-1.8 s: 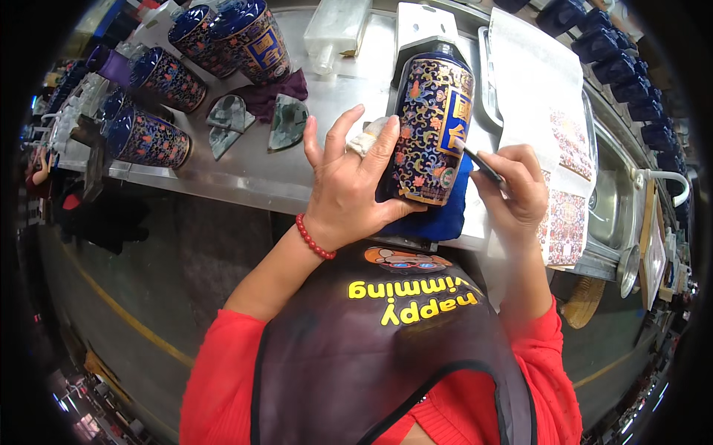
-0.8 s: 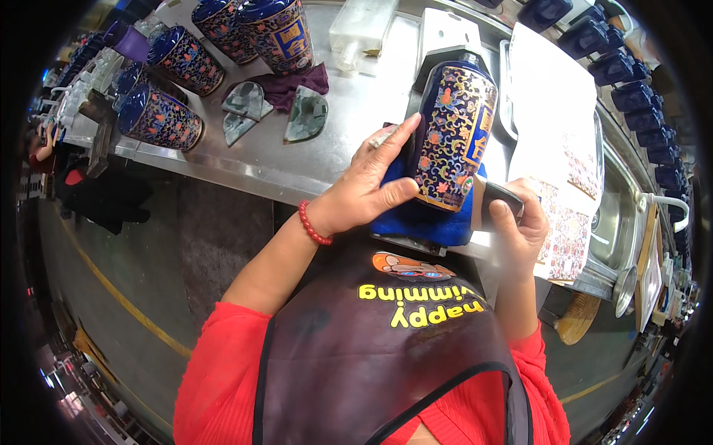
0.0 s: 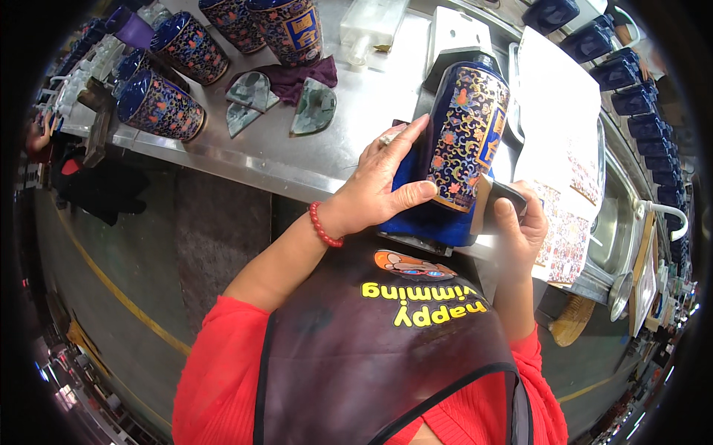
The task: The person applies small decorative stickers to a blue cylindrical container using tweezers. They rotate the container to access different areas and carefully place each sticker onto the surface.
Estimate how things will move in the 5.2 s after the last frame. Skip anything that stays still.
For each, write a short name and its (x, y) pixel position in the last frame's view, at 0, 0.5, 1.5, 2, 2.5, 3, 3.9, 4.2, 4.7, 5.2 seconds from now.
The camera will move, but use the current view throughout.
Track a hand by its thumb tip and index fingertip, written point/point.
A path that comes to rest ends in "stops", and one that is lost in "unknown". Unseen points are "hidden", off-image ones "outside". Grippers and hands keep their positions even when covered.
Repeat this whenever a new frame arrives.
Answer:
black scraper with pale edge: (501, 201) (508, 198) (492, 211) (491, 212) (516, 170) (514, 136) (518, 143) (518, 151) (489, 95) (528, 122)
left hand: (433, 194)/(420, 121) (439, 232)/(463, 207) (419, 189)/(428, 133) (417, 190)/(427, 134) (430, 222)/(442, 178) (434, 211)/(423, 127) (448, 257)/(462, 163) (479, 157)/(483, 88) (440, 216)/(418, 124) (432, 213)/(409, 129)
right hand: (495, 201)/(498, 195) (503, 193)/(510, 185) (495, 198)/(496, 181) (495, 196)/(497, 179) (508, 176)/(518, 157) (521, 116)/(521, 105) (522, 117)/(524, 116) (519, 145)/(524, 135) (480, 104)/(476, 84) (508, 123)/(513, 102)

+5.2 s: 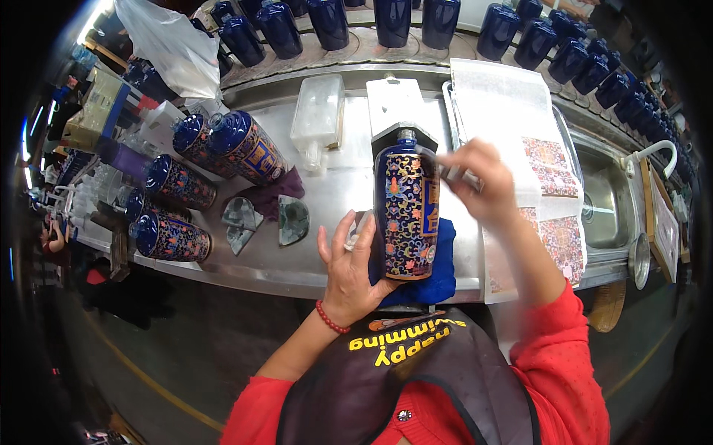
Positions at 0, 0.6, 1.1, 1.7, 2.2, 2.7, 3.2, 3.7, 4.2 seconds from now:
blue ceramic bottle with floral pattern: (407, 209) (404, 206) (405, 205) (406, 204) (407, 203) (408, 204) (400, 208) (389, 210) (382, 215)
black scraper with pale edge: (459, 175) (442, 148) (459, 187) (430, 276) (427, 281) (453, 262) (484, 247) hidden hidden
left hand: (409, 280)/(368, 217) (406, 278)/(366, 217) (405, 279)/(367, 215) (406, 276)/(367, 212) (410, 278)/(366, 211) (414, 273)/(374, 209) (409, 274)/(381, 214) (395, 276)/(360, 219) (392, 282)/(352, 221)
right hand: (443, 182)/(438, 164) (430, 169)/(434, 154) (444, 232)/(435, 217) (439, 286)/(429, 279) (437, 287)/(430, 280) (447, 256)/(451, 244) (487, 245)/(485, 218) (559, 158)/(546, 148) (594, 195)/(589, 192)

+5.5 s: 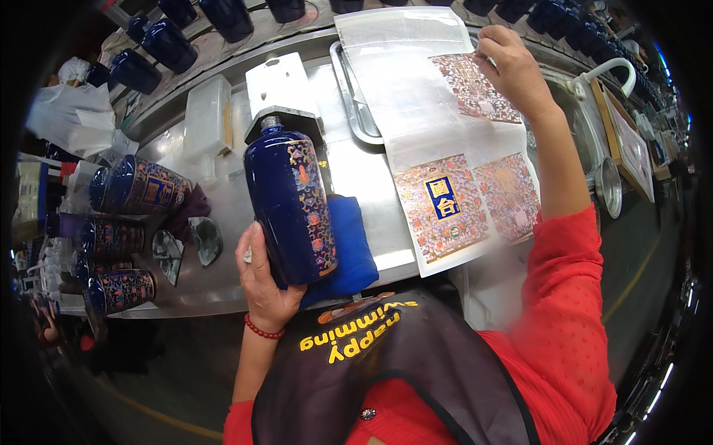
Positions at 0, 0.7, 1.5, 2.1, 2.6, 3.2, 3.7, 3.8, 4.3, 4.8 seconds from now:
blue ceramic bottle with floral pattern: (290, 205) (314, 200) (270, 214) (299, 200) (299, 199) (298, 201) (299, 203) (300, 202) (302, 198) (308, 196)
floral decal with gold characters: (477, 88) (427, 70) (236, 208) (306, 204) (297, 207) (298, 207) (297, 208) (298, 207) (303, 202) (307, 200)
left hand: (315, 278)/(254, 223) (320, 274)/(268, 224) (230, 254)/(239, 153) (259, 166)/(269, 163) (262, 206)/(246, 162) (290, 231)/(265, 167) (288, 233)/(262, 163) (292, 236)/(260, 162) (322, 269)/(253, 222) (339, 283)/(268, 207)
right hand: (475, 54)/(483, 50) (441, 46)/(447, 44) (313, 113)/(353, 85) (322, 150)/(338, 148) (328, 167)/(313, 127) (313, 216)/(302, 155) (315, 217)/(306, 150) (317, 218)/(311, 147) (332, 219)/(329, 146) (324, 226)/(317, 154)

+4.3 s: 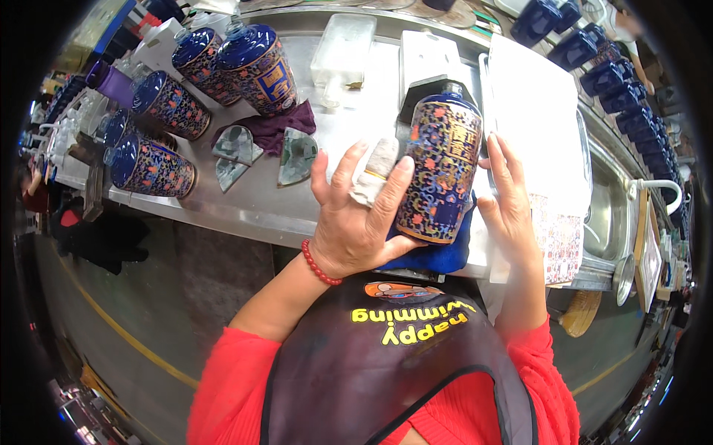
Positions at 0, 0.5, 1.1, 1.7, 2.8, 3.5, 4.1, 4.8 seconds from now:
left hand: (423, 239)/(401, 163) (434, 258)/(403, 157) (445, 240)/(443, 176) (448, 242)/(444, 168) (456, 246)/(448, 167) (446, 236)/(436, 166) (446, 236)/(432, 164) (431, 243)/(404, 165)
right hand: (475, 198)/(485, 138) (460, 200)/(476, 139) (456, 207)/(473, 138) (455, 183)/(472, 122) (454, 172)/(469, 117) (453, 175)/(466, 120) (453, 173)/(465, 117) (451, 215)/(469, 144)

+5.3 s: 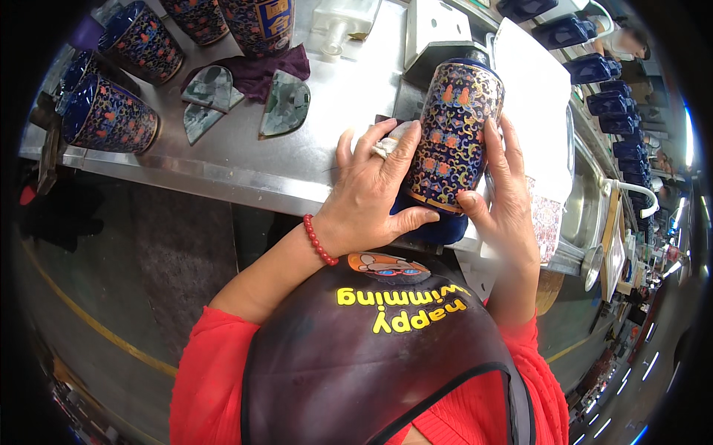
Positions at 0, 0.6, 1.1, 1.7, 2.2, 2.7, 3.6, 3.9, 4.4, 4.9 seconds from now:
left hand: (435, 221)/(416, 122) (437, 223)/(415, 121) (418, 230)/(398, 159) (419, 252)/(412, 191) (421, 250)/(415, 192) unknown

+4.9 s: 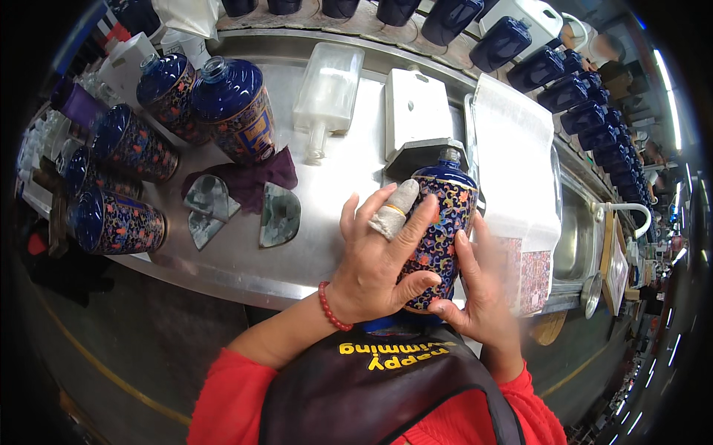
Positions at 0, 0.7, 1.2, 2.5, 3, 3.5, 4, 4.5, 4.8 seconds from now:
left hand: (441, 285)/(427, 203) (457, 262)/(449, 193) (456, 257)/(445, 184) (467, 256)/(442, 179) (475, 285)/(468, 203) (445, 274)/(417, 183) (437, 332)/(443, 245) (403, 332)/(407, 274) (409, 307)/(394, 247)
right hand: (424, 303)/(454, 231) (424, 305)/(452, 231) (423, 307)/(452, 231) (423, 307)/(452, 231) (425, 302)/(449, 228) (424, 304)/(456, 229) (424, 301)/(457, 226) (426, 298)/(461, 222) (431, 292)/(466, 221)

